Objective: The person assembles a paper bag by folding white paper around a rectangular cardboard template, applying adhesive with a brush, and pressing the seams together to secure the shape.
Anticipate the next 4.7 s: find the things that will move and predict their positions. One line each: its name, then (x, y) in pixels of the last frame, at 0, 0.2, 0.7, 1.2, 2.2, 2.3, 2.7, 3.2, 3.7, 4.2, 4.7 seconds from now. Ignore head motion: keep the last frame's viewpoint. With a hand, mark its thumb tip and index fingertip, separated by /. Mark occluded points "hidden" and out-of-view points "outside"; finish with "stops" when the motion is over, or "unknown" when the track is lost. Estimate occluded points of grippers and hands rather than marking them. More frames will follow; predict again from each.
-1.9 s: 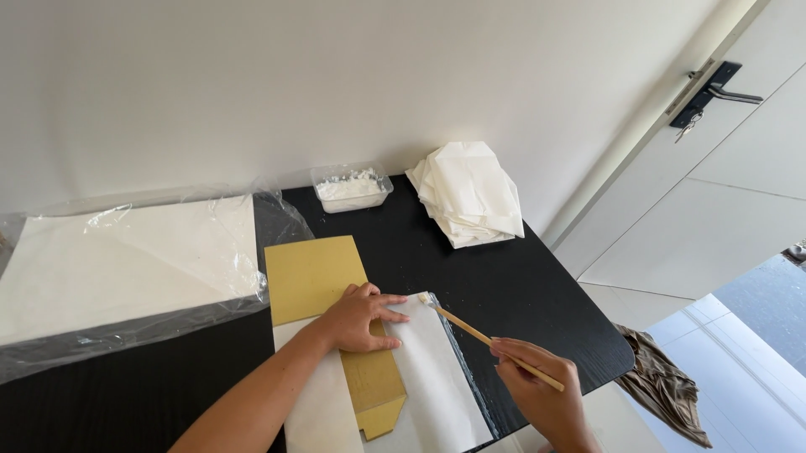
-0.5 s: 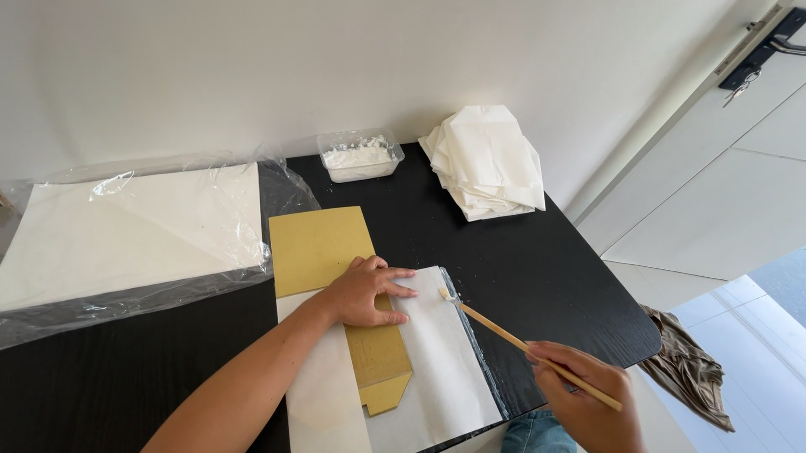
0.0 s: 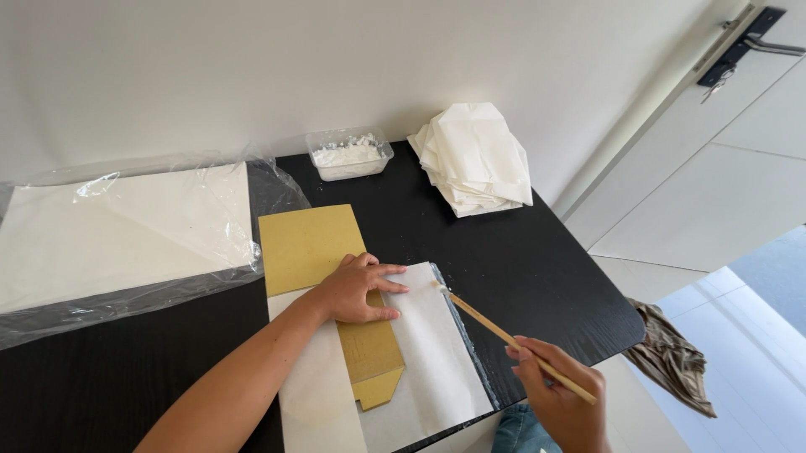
wooden-handled glue brush: (514, 342) (525, 355) (522, 355) (537, 363) (576, 421) (583, 413) (570, 402) (572, 409) (585, 423) outside outside
right hand: (524, 354)/(520, 339) (536, 364)/(527, 352) (537, 362)/(524, 353) (552, 369)/(537, 357) (585, 439)/(563, 419) (591, 433)/(570, 410) (581, 405)/(572, 396) (586, 418)/(574, 410) (595, 423)/(582, 417) outside/(606, 448) outside

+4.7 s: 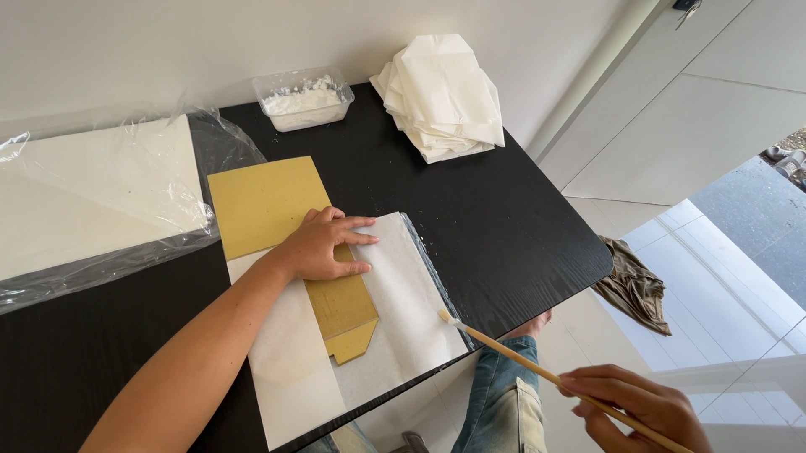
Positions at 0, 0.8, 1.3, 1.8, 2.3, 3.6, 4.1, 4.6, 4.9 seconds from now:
wooden-handled glue brush: (568, 385) (602, 399) (588, 420) (560, 354) (494, 286) (523, 344) (571, 406) (609, 393) (570, 376)
right hand: (580, 407)/(557, 388) (630, 402)/(606, 392) (616, 429)/(595, 430) (576, 363)/(560, 355) (511, 302)/(499, 286) (534, 361)/(516, 347) (587, 427)/(564, 407) (648, 424)/(619, 405) (581, 397)/(559, 363)

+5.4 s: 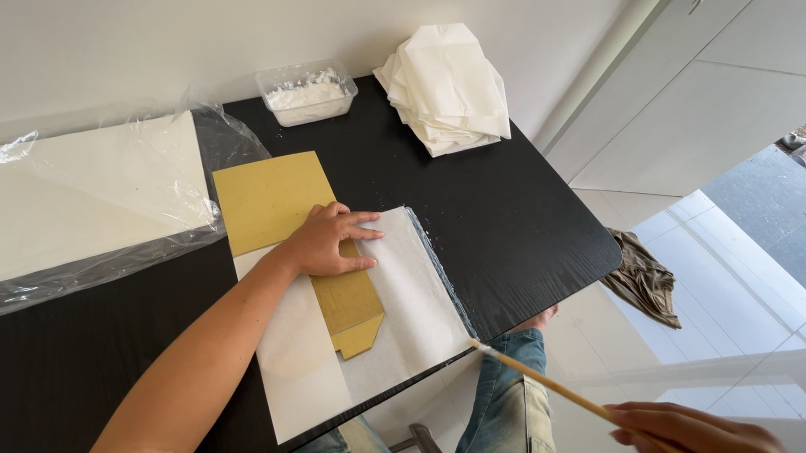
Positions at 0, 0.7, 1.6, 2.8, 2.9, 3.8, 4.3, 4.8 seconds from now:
wooden-handled glue brush: (601, 413) (359, 67) (475, 133) (595, 400) (602, 411) (595, 416) (558, 356) (599, 416)
right hand: outside/(606, 416) (372, 78)/(369, 73) (518, 139)/(508, 143) (632, 439)/(618, 416) outside/(633, 427) outside/(606, 427) (568, 380)/(562, 356) outside/(607, 416)

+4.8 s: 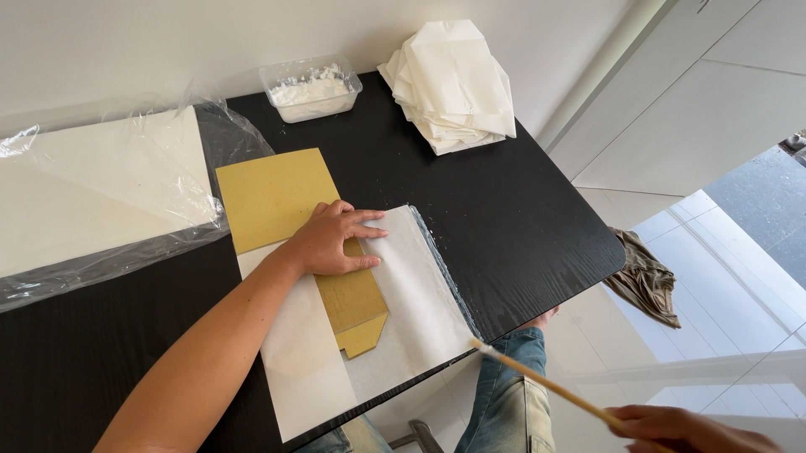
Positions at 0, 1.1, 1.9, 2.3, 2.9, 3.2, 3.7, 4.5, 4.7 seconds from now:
wooden-handled glue brush: (602, 415) (473, 257) (526, 343) (568, 411) (646, 398) (579, 199) (357, 79) (352, 94) (352, 94)
left hand: (377, 263)/(387, 236) (376, 263)/(386, 235) (377, 264)/(386, 236) (378, 261)/(388, 235) (377, 251)/(383, 217) (379, 250)/(380, 209) (375, 247)/(376, 205) (367, 238)/(361, 200) (363, 218)/(356, 195)
right hand: outside/(610, 416) (485, 277)/(481, 264) (537, 368)/(525, 346) (582, 446)/(567, 423) outside/(681, 403) (609, 193)/(594, 201) (381, 63)/(373, 82) (371, 220)/(369, 210) (367, 219)/(371, 214)

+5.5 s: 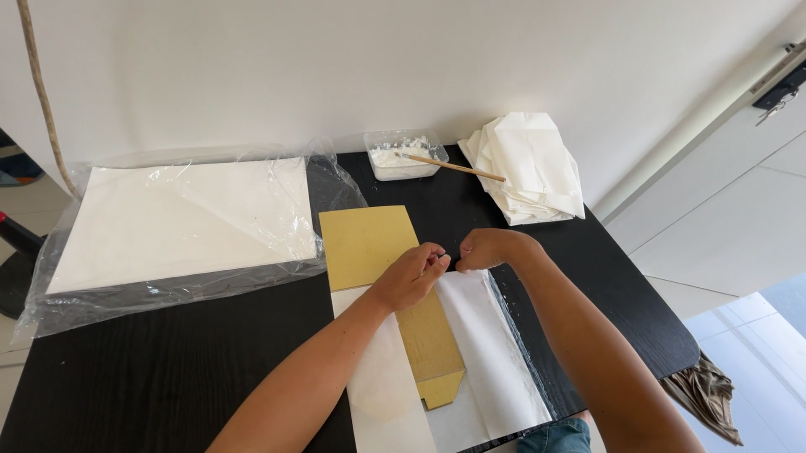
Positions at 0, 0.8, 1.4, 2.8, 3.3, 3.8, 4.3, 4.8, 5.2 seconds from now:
white paper sheet: (435, 362) (434, 364) (433, 363) (437, 352) (439, 358) (435, 357) (409, 364) stops
left hand: (448, 259)/(442, 255) (451, 281)/(445, 265) (446, 277)/(445, 275) (443, 265)/(442, 274) (443, 276)/(439, 275) (390, 400)/(384, 318) (402, 407)/(386, 313) (403, 409)/(374, 310) (400, 409)/(371, 309)
right hand: (458, 274)/(467, 270) (470, 278)/(460, 266) (458, 279)/(453, 259) (524, 321)/(486, 324) (521, 320)/(487, 317) (518, 326)/(488, 320) (498, 316)/(458, 305) (442, 323)/(400, 323) (382, 332)/(397, 284)

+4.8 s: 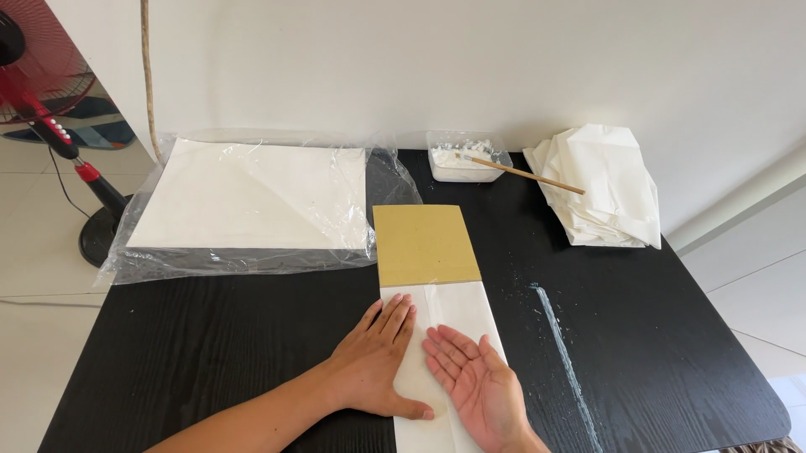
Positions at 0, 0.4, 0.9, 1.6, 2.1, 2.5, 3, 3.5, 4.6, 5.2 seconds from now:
yellow cardboard template: (429, 269) (429, 269) (429, 269) (429, 269) (429, 269) (436, 286) (433, 275) (438, 280) (439, 284) (437, 276)
left hand: (435, 417)/(415, 309) (432, 416)/(414, 309) (431, 418)/(410, 306) (435, 410)/(414, 308) outside/(453, 400) outside outside/(469, 446) (430, 432)/(451, 393) (437, 380)/(433, 344) (435, 367)/(442, 353)
right hand: (487, 335)/(441, 327) (421, 333)/(442, 287) (451, 373)/(473, 329) outside/(421, 449) outside/(497, 405) (467, 452)/(469, 414) (481, 441)/(484, 373) (499, 426)/(485, 389) (505, 384)/(494, 358) (480, 395)/(467, 361)

